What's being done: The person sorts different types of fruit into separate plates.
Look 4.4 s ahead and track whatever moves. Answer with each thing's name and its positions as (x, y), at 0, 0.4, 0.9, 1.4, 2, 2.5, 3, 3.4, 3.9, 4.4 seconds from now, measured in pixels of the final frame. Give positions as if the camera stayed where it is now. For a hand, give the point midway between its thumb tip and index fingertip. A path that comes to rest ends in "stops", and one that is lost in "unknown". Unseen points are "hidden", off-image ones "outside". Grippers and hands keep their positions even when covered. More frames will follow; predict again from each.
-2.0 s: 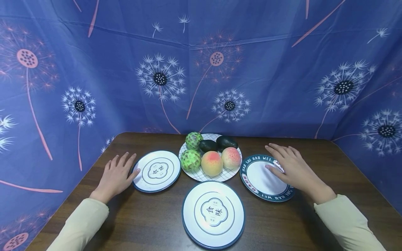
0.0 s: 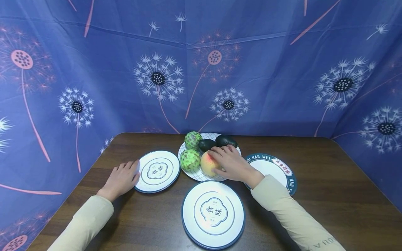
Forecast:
large yellow-pink peach: (210, 164) (210, 163) (210, 163) (210, 163) (210, 163) (210, 163) (210, 159) (208, 157) (202, 153) (191, 152)
right hand: (213, 163) (212, 164) (210, 165) (210, 166) (210, 166) (211, 165) (211, 162) (210, 158) (202, 155) (191, 154)

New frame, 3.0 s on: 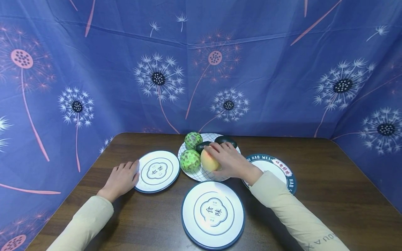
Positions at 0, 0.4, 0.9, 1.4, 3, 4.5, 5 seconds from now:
large yellow-pink peach: (210, 160) (209, 157) (202, 153) (191, 152) (160, 170) (150, 175) (151, 175)
right hand: (211, 162) (210, 158) (202, 155) (191, 154) (161, 171) (150, 176) (154, 173)

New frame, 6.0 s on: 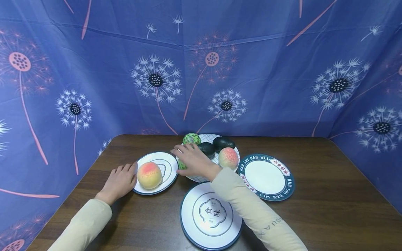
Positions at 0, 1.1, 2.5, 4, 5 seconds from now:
small pale pink peach: (229, 158) hidden (227, 159) (223, 155) (200, 149)
right hand: (176, 162) (215, 157) (227, 160) (223, 156) (201, 150)

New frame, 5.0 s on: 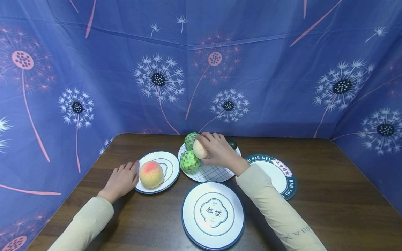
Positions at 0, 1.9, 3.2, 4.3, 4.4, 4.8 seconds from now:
small pale pink peach: (202, 149) (166, 159) stops
right hand: (203, 150) (166, 161) (166, 161) (170, 160) (171, 160) (177, 158)

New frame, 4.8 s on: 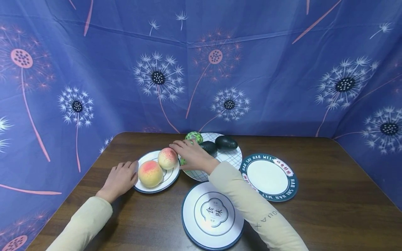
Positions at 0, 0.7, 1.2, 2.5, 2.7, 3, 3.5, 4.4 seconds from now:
left hand: (138, 169) (136, 158) (144, 153) (179, 171) (183, 175) (189, 181) (197, 189) (199, 193)
right hand: (177, 157) (197, 150) (207, 148) stops

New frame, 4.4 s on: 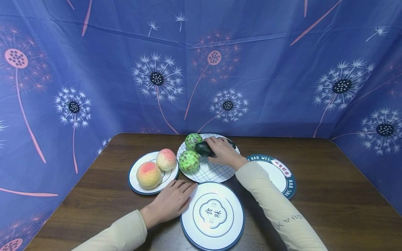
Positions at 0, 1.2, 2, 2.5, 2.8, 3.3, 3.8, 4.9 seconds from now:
dark green avocado: (205, 149) (210, 155) (211, 170) (209, 181) (208, 188) (205, 196) (203, 200) (203, 201)
right hand: (209, 149) (215, 156) (217, 170) (214, 181) (214, 188) (211, 197) (208, 200) (208, 201)

